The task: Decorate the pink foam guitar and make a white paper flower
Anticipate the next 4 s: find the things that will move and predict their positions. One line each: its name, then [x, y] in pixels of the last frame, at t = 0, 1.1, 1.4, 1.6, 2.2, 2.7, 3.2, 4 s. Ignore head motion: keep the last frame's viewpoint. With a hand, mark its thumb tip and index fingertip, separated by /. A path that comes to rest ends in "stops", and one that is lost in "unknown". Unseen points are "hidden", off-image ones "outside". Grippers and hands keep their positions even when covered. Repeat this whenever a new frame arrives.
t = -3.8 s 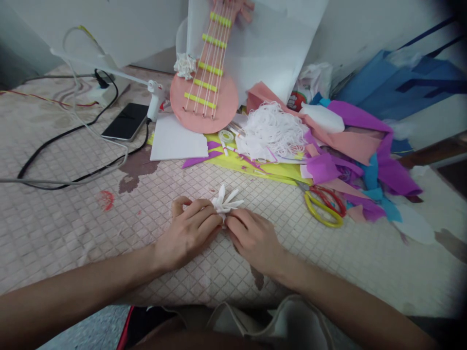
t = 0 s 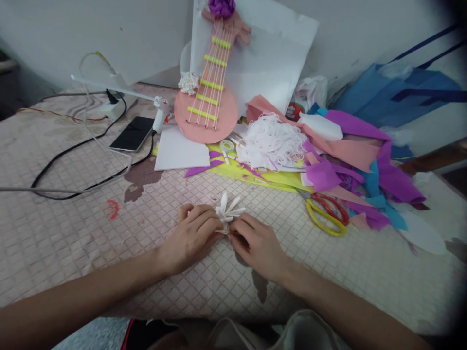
right hand: [231, 235]/[231, 238] [229, 236]/[227, 233] [232, 234]/[230, 238] [232, 235]/[230, 239] [231, 234]/[230, 237] [231, 234]/[230, 237] [232, 233]/[230, 237] [237, 227]/[236, 230]

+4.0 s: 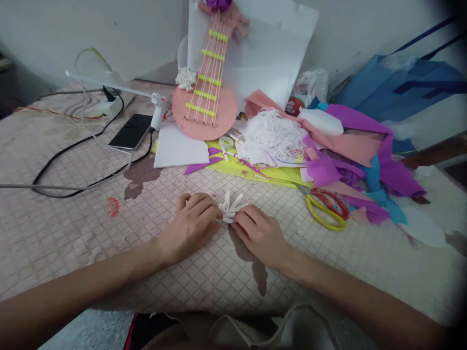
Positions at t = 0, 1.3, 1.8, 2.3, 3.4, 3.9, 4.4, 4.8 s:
left hand: [217, 220]/[219, 220] [222, 222]/[223, 221] [221, 226]/[223, 224] [218, 224]/[220, 224] [219, 224]/[220, 227] [226, 227]/[223, 226] [222, 226]/[220, 227] [220, 226]/[220, 228]

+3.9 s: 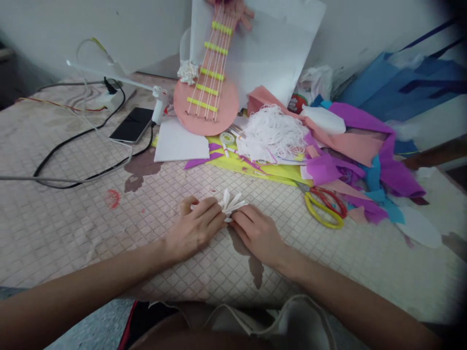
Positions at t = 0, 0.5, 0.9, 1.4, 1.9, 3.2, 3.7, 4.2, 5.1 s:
thin wooden stick: hidden hidden hidden [237, 223] [260, 206] [251, 200] [231, 214] [230, 216] [231, 220]
left hand: [224, 221]/[221, 220] [220, 220]/[219, 221] [219, 220]/[218, 222] [217, 220]/[220, 219] [217, 217]/[223, 215] [221, 216]/[221, 207] [226, 224]/[223, 211] [226, 224]/[227, 217] [224, 218]/[226, 220]
right hand: [234, 222]/[234, 227] [232, 222]/[231, 227] [231, 223]/[232, 226] [236, 225]/[236, 224] [256, 211]/[258, 208] [252, 204]/[251, 206] [240, 216]/[235, 216] [238, 220]/[233, 220] [237, 223]/[234, 222]

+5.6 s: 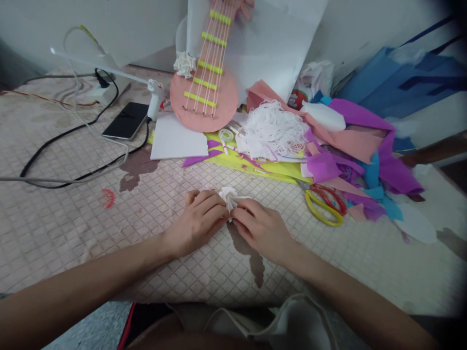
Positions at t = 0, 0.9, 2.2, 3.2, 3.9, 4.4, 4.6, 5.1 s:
right hand: [236, 220]/[235, 220] [240, 219]/[236, 220] [238, 213]/[234, 214] stops

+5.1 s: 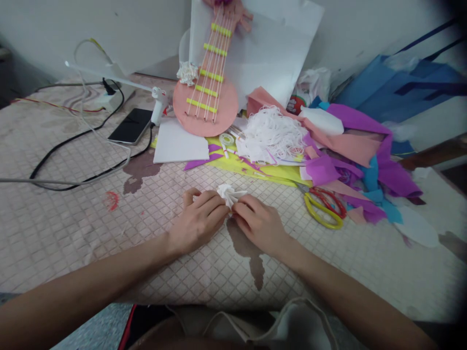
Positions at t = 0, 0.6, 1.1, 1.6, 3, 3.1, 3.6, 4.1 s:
left hand: [226, 214]/[229, 213] [226, 212]/[227, 213] [226, 213]/[227, 213] [225, 213]/[224, 216] [226, 218]/[224, 219] [225, 217]/[222, 219] [223, 223]/[229, 219] [223, 220]/[223, 219]

